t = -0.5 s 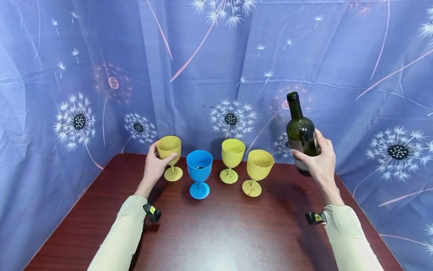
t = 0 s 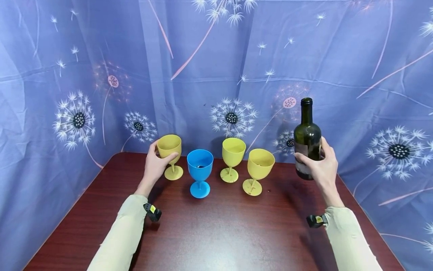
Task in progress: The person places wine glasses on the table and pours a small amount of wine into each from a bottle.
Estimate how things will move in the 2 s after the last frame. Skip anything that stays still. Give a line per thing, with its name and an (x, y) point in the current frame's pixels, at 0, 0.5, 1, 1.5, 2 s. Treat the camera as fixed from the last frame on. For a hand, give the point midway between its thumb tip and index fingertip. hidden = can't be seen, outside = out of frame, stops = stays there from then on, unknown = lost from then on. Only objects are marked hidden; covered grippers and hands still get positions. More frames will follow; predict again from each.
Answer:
dark green wine bottle: (307, 142) (308, 147) (311, 153) (314, 157) (316, 159)
right hand: (305, 146) (306, 151) (311, 156) (315, 160) (318, 163)

